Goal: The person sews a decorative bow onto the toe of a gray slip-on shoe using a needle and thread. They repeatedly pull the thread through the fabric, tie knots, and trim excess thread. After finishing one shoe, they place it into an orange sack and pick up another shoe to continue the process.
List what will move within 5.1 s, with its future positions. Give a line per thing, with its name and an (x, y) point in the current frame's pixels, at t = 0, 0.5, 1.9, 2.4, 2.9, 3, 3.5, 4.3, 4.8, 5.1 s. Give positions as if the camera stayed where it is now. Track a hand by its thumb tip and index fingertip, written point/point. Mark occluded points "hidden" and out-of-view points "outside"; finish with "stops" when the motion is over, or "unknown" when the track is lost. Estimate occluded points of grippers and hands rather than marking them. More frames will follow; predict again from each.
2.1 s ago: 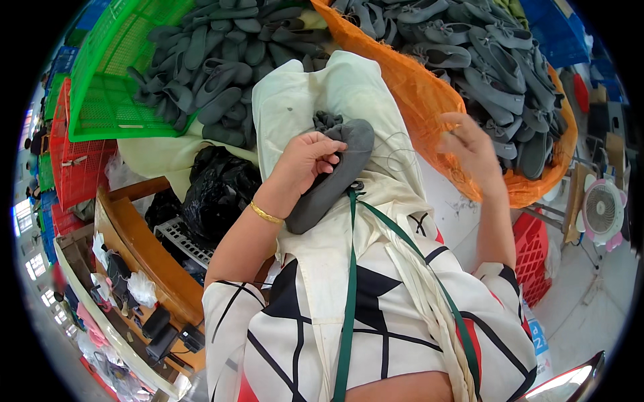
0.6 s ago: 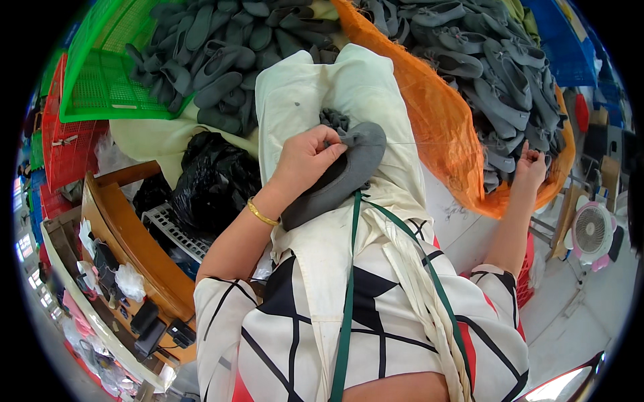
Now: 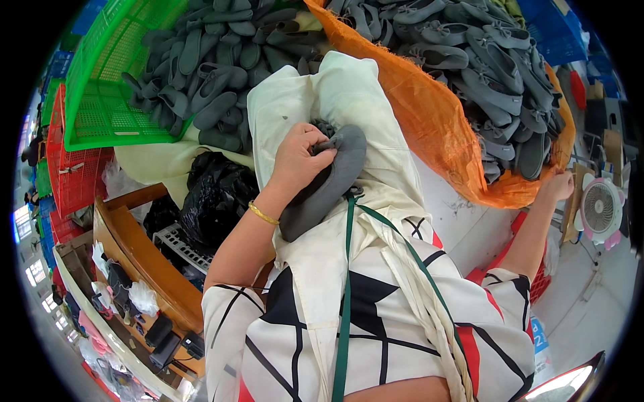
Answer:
needle with thread: (563, 173) (367, 145) (364, 132) (528, 127) (563, 114) (572, 109) (551, 91) (376, 126) hidden hidden
small thread snips: (353, 192) (353, 192) (353, 192) (353, 192) (353, 192) (353, 192) (353, 192) (352, 183) (348, 146) (345, 145)
left hand: (332, 153)/(326, 143) (320, 150)/(317, 153) (328, 161)/(325, 159) (332, 155)/(330, 153) (334, 147)/(330, 150) (333, 148)/(330, 150) (336, 140)/(332, 139) (331, 132)/(330, 135) (332, 134)/(333, 138) unknown
right hand: (564, 168)/(563, 169) (376, 156)/(379, 149) (369, 120)/(364, 122) (546, 128)/(542, 129) (577, 119)/(575, 120) (588, 116)/(586, 117) (564, 93)/(558, 86) (352, 197)/(368, 186) (350, 159)/(363, 149) (348, 152)/(362, 149)

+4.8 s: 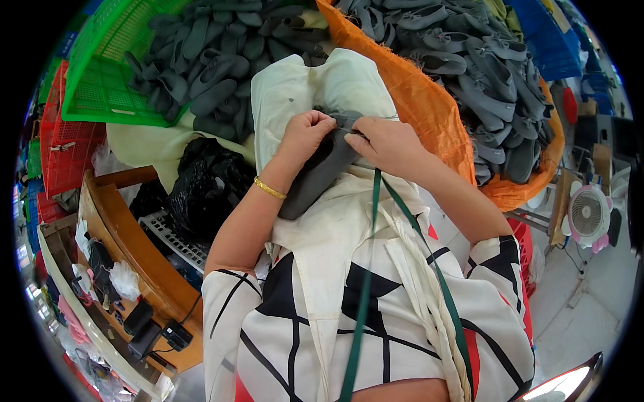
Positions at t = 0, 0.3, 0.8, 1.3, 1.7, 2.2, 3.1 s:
gray slip-on shoe: (322, 167) (322, 167) (321, 168) (325, 167) (338, 164) (357, 153) (385, 63)
needle with thread: hidden hidden hidden (367, 120) (384, 146) hidden hidden
small thread snips: (350, 132) (347, 132) (347, 132) (349, 177) stops
right hand: (353, 142)/(365, 136) (351, 136)/(364, 136) (351, 135)/(361, 134) (359, 154)/(366, 143) (395, 148)/(391, 146) (383, 122)/(381, 111) (428, 73)/(407, 90)

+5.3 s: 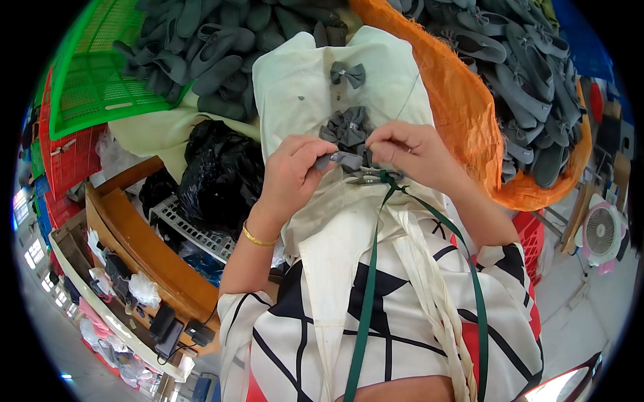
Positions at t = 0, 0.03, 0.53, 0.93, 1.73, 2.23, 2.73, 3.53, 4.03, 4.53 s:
gray fabric bow: (340, 161) (341, 162) (346, 172) (346, 175) (348, 187) (362, 191) (367, 186) (354, 180) (324, 166) (266, 144)
needle with thread: (366, 149) (364, 155) (354, 166) (354, 170) (355, 179) hidden hidden hidden (506, 86) (559, 115)
left hand: (328, 163)/(331, 148) (327, 165)/(332, 150) (326, 172)/(339, 163) (331, 175)/(341, 167) (343, 192)/(346, 179) (354, 194)/(357, 184) (364, 189)/(364, 181) (367, 188)/(362, 177) (332, 169)/(327, 163) (265, 148)/(259, 148)
right hand: (377, 146)/(372, 144) (376, 152)/(371, 149) (373, 170)/(364, 164) (376, 172)/(365, 167) (369, 184)/(361, 183) (366, 182)/(373, 189) (367, 177)/(358, 163) (361, 189)/(361, 191) (520, 83)/(516, 80) (573, 121)/(569, 130)

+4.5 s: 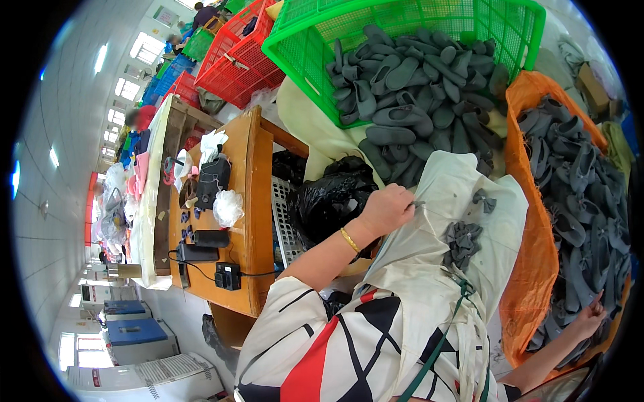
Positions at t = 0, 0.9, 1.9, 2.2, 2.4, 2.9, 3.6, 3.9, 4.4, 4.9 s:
gray slip-on shoe: hidden hidden (465, 154) (449, 123) (435, 223) (448, 221) (456, 214) stops
gray fabric bow: (415, 206) (473, 227) (508, 213) (509, 203) (508, 202) (482, 217) (450, 230) stops
needle with thread: (598, 299) (485, 230) (515, 219) (514, 209) (514, 206) (488, 221) (468, 226) (464, 226) stops
left hand: (412, 208)/(408, 206) (473, 230)/(476, 226) (459, 152)/(455, 148) (435, 114)/(445, 113) (426, 201)/(433, 203) (443, 247)/(445, 229) (457, 216)/(458, 215) stops
right hand: (605, 307)/(599, 313) (489, 235)/(488, 234) (512, 221)/(518, 215) (513, 212)/(516, 212) (514, 211)/(514, 211) (491, 224)/(486, 224) (472, 236)/(471, 234) (468, 237)/(468, 234) stops

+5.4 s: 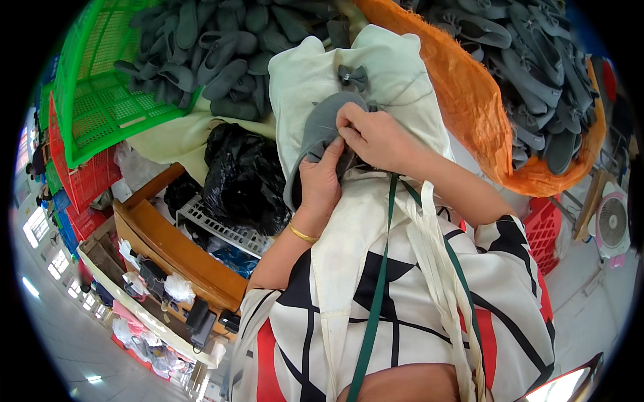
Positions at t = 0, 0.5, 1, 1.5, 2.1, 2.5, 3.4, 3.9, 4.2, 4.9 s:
gray slip-on shoe: (319, 137) (320, 133) (308, 122) (366, 133) (360, 126) (372, 136) (375, 132) (371, 129) (371, 128) (376, 130)
gray fabric bow: (320, 153) (317, 137) (315, 122) (366, 145) (355, 148) (367, 162) (376, 158) (375, 158) (376, 159) (394, 167)
needle with thread: (337, 129) (508, 84) (601, 84) (409, 125) (411, 144) (425, 154) (398, 167) (385, 167) (385, 167) (394, 176)
left hand: (338, 139)/(337, 127) (337, 144)/(337, 134) (329, 122)/(327, 119) (380, 152)/(366, 136) (366, 162)/(359, 153) (368, 174)/(365, 162) (366, 157)/(375, 159) (364, 156)/(374, 160) (367, 159)/(374, 160) (386, 175)/(386, 169)
right hand: (343, 129)/(348, 122) (324, 110)/(329, 111) (594, 64)/(590, 69) (417, 136)/(412, 126) (412, 152)/(416, 150) (421, 165)/(425, 165) (411, 177)/(406, 172) (396, 177)/(391, 171) (397, 178)/(393, 173) (397, 176)/(397, 182)

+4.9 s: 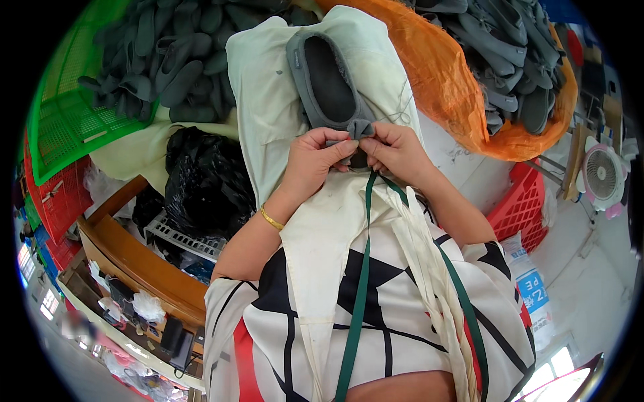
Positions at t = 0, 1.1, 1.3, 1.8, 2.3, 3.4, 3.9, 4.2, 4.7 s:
gray slip-on shoe: (332, 94) (327, 91) (325, 91) (326, 93) (313, 109) stops
gray fabric bow: (357, 133) (338, 144) (334, 146) (334, 120) (330, 146) (325, 167) stops
needle with thread: (359, 143) (344, 141) (340, 144) (368, 95) (419, 92) (324, 140) (321, 155) stops
left hand: (349, 142)/(348, 137) (354, 143)/(353, 137) (351, 147)/(351, 141) (329, 126)/(327, 122) (324, 151)/(324, 143) (313, 172)/(315, 163) stops
right hand: (362, 142)/(364, 150) (356, 138)/(363, 128) (347, 151)/(347, 144) (377, 78)/(373, 90) (447, 57)/(442, 68) (341, 139)/(334, 136) (338, 157)/(332, 154) (339, 158)/(332, 153) (328, 153)/(327, 150)

